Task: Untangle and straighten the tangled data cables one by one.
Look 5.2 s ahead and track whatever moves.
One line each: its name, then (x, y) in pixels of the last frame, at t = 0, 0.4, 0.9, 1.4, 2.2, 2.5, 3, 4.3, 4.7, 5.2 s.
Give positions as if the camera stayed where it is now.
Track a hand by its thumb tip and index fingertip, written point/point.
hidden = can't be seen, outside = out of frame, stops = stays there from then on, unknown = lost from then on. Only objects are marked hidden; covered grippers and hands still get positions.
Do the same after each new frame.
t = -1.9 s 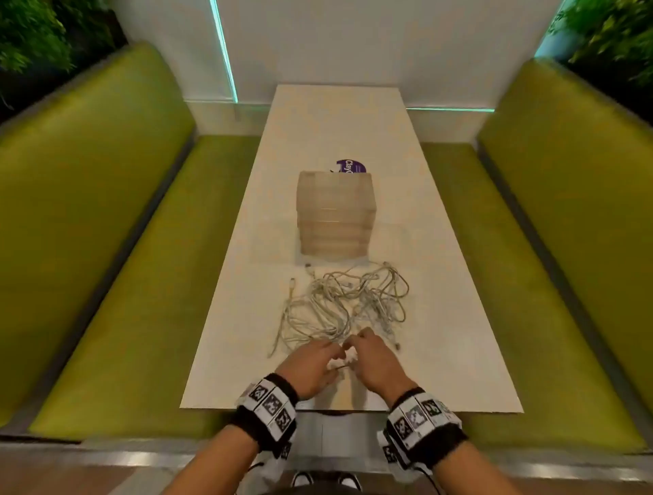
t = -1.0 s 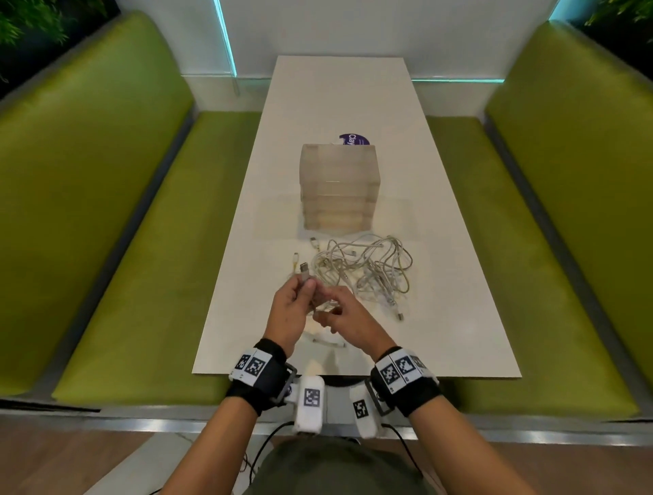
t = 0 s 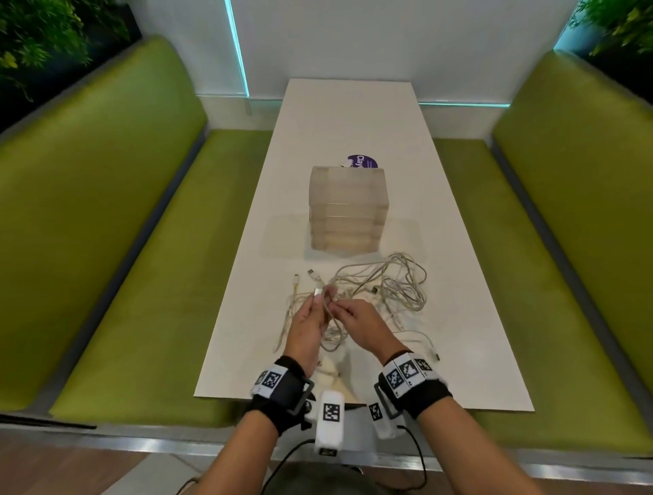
tangle of white data cables: (367, 291) (371, 292) (363, 293) (358, 295) (356, 287) (345, 295) (358, 289) (358, 303) (360, 299) (370, 294)
thin grey USB cable: (326, 311) (310, 308) (313, 298) (292, 289) (326, 299) (270, 281) (327, 359) (304, 402) (301, 387) (319, 379)
thin white USB cable: hidden hidden hidden hidden hidden hidden hidden hidden (324, 361) (319, 324)
left hand: (319, 297)/(333, 290) (298, 281)/(309, 290) (306, 287)/(318, 299) (275, 280)/(280, 295) (335, 290)/(341, 293) (262, 268)/(271, 273) (338, 358)/(340, 363) (287, 325)/(301, 327) (294, 325)/(300, 327) (322, 314)/(334, 308)
right hand: (330, 307)/(329, 320) (333, 312)/(332, 323) (348, 290)/(344, 305) (364, 295)/(357, 303) (338, 302)/(333, 306) (378, 297)/(372, 306) (337, 331)/(320, 317) (337, 387)/(327, 383) (354, 354)/(341, 354) (329, 319)/(336, 305)

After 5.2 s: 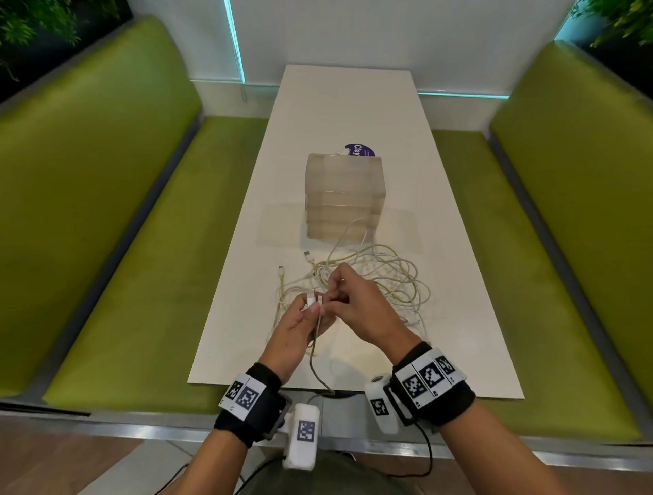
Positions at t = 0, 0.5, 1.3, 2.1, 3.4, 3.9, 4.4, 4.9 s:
tangle of white data cables: (365, 281) (361, 283) (350, 288) (354, 287) (346, 288) (355, 286) (358, 285) (337, 286)
thin grey USB cable: (313, 365) (313, 368) (274, 355) (291, 355) (282, 344) (272, 342) (262, 340) (253, 338)
thin white USB cable: (314, 311) (305, 305) (273, 313) (294, 316) (289, 272) (313, 295) (317, 292) (270, 271)
left hand: (317, 301)/(329, 295) (300, 295)/(315, 303) (218, 272)/(236, 284) (277, 272)/(291, 285) (271, 259)/(285, 267) (322, 280)/(323, 286) (308, 278)/(316, 281) (250, 259)/(259, 266)
right hand: (324, 307)/(331, 292) (330, 298)/(325, 293) (324, 315)/(330, 328) (328, 304)/(329, 317) (334, 278)/(335, 286) (325, 281)/(315, 278) (336, 282)/(338, 284) (347, 274)/(346, 283)

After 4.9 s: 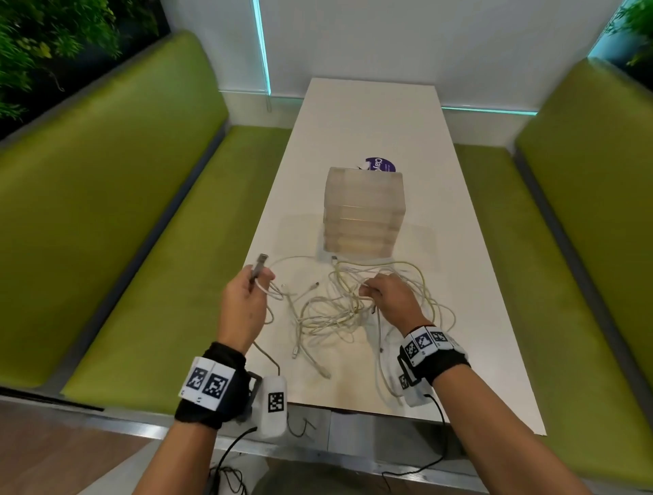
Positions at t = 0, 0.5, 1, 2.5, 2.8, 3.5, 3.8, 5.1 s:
tangle of white data cables: (352, 303) (379, 299) (362, 302) (377, 305) (377, 308) (377, 310) (380, 311) (375, 312)
thin grey USB cable: (265, 352) (282, 345) (298, 338) (293, 390) (291, 377) (302, 376) stops
thin white USB cable: (286, 284) (356, 295) (314, 292) (339, 358) (314, 394) (327, 395) (335, 387) (324, 385)
thick off-white data cable: (383, 373) (383, 373) (383, 373) (383, 373) (383, 373) (379, 380) (385, 382) (390, 346)
left hand: (267, 272)/(275, 279) (350, 287)/(351, 288) (312, 269)/(319, 281) (337, 359)/(339, 320) (317, 302)/(326, 311) (303, 288)/(310, 304) (307, 290)/(314, 301) (298, 291)/(308, 306)
right hand: (363, 291)/(360, 299) (349, 294)/(347, 301) (360, 288)/(362, 291) (346, 360)/(341, 352) (334, 412)/(326, 401) (411, 365)/(432, 368) (416, 346)/(419, 343) (355, 386)/(346, 387)

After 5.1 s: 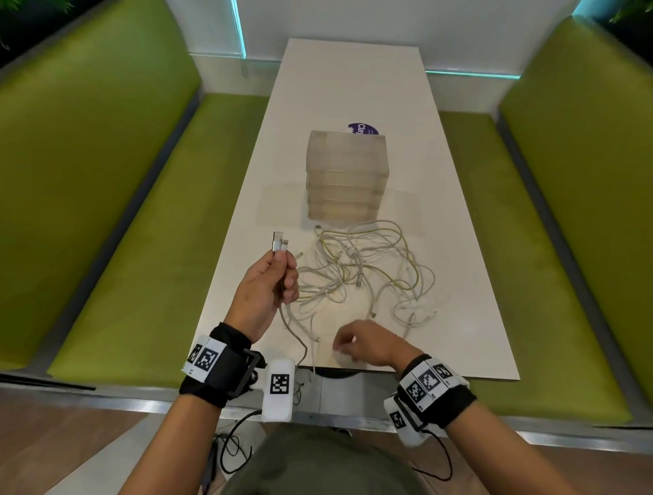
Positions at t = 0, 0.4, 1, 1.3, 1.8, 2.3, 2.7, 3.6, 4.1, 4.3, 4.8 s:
tangle of white data cables: (359, 270) (360, 271) (364, 270) (366, 267) (358, 259) (371, 261) (355, 263) (366, 261) (358, 262) (342, 266) (367, 261)
thin grey USB cable: (294, 335) (286, 340) (301, 340) (304, 338) (334, 348) (343, 336) (297, 322) (310, 322) (311, 316) (283, 312) (286, 309)
thin white USB cable: (311, 342) (318, 340) (327, 339) (329, 340) (342, 341) (357, 343) (319, 337) (319, 336) (319, 336) (303, 337) (304, 327)
thick off-white data cable: (375, 306) (370, 337) (381, 332) (380, 333) (381, 291) (344, 277) (307, 273) (329, 265) (311, 270) (301, 264) (335, 274)
left hand: (282, 253)/(292, 268) (279, 257)/(293, 274) (309, 266)/(316, 275) (319, 270)/(324, 279) (395, 307)/(382, 298) (339, 254)/(350, 276) (261, 223)/(273, 236) (317, 254)/(332, 267) (278, 234)/(285, 247) (228, 221)/(241, 236) (337, 254)/(326, 261)
right hand: (342, 345)/(334, 347) (408, 313)/(413, 312) (411, 305)/(409, 288) (412, 302)/(413, 279) (388, 293)/(387, 281) (344, 317)/(339, 296) (358, 271)/(357, 285) (337, 246)/(340, 269) (342, 273)/(344, 288) (374, 262)/(371, 278) (339, 247)/(346, 268)

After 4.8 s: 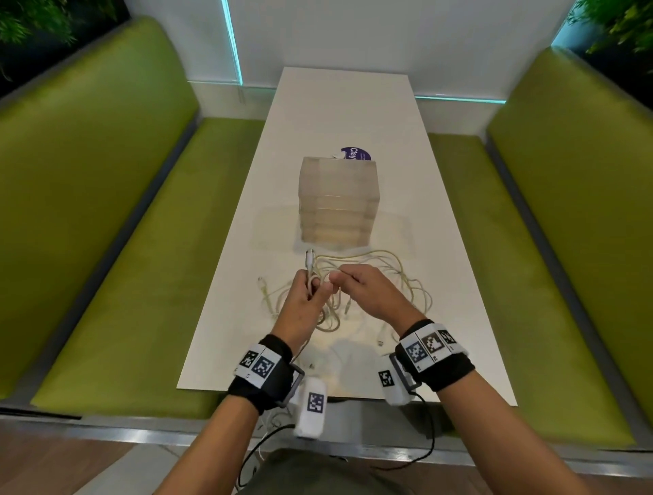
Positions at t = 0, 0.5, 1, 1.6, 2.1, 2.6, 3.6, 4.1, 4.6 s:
tangle of white data cables: (357, 289) (330, 286) (357, 284) (334, 284) (326, 285) (350, 286) (363, 301) stops
thin grey USB cable: (276, 339) (280, 337) (273, 337) (265, 337) (244, 339) (262, 347) (297, 363) (268, 355) (267, 358)
thin white USB cable: (294, 357) (295, 346) (291, 342) (287, 335) (273, 335) hidden hidden (280, 360) (278, 360)
thick off-white data cable: (326, 301) (290, 267) (301, 255) (264, 255) (239, 265) (330, 343) (311, 335) (309, 375) (297, 363)
left hand: (329, 280)/(318, 288) (279, 259)/(269, 264) (334, 264)/(312, 277) (250, 236)/(266, 256) (222, 251)/(235, 268) (339, 313)/(334, 316) (308, 286)/(313, 304) (260, 280)/(253, 291) (255, 272)/(252, 288)
right hand: (330, 273)/(338, 294) (359, 270)/(355, 279) (329, 276)/(326, 281) (347, 277)/(351, 288) (375, 265)/(367, 263) (331, 298)/(326, 297) (317, 309)/(314, 302) (321, 387)/(319, 382) (334, 429)/(326, 414)

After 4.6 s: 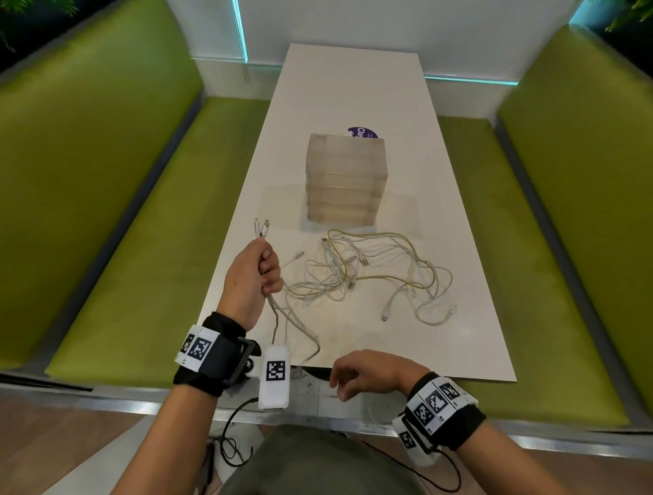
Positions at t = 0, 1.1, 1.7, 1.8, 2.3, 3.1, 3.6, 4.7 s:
tangle of white data cables: (365, 270) (369, 264) (377, 257) (374, 258) (354, 259) (355, 258) (353, 254) (345, 262)
thin grey USB cable: (276, 327) (292, 329) (299, 316) (297, 315) (267, 310) (275, 298) (300, 302) (302, 305)
thick off-white data cable: (304, 332) (306, 334) (317, 322) (316, 319) (284, 311) (293, 314) (307, 303) (309, 308)
left hand: (264, 244)/(261, 259) (311, 258)/(326, 264) (292, 236)/(307, 243) (288, 233)/(303, 240) (250, 234)/(264, 242) (265, 224)/(273, 235) (286, 235)/(298, 235) (297, 235)/(311, 244)
right hand: (338, 398)/(331, 384) (327, 253)/(323, 250) (311, 294)/(305, 283) (306, 285)/(307, 287) (324, 249)/(320, 260) (337, 250)/(335, 252) (315, 255)/(301, 253) (314, 256)/(318, 261)

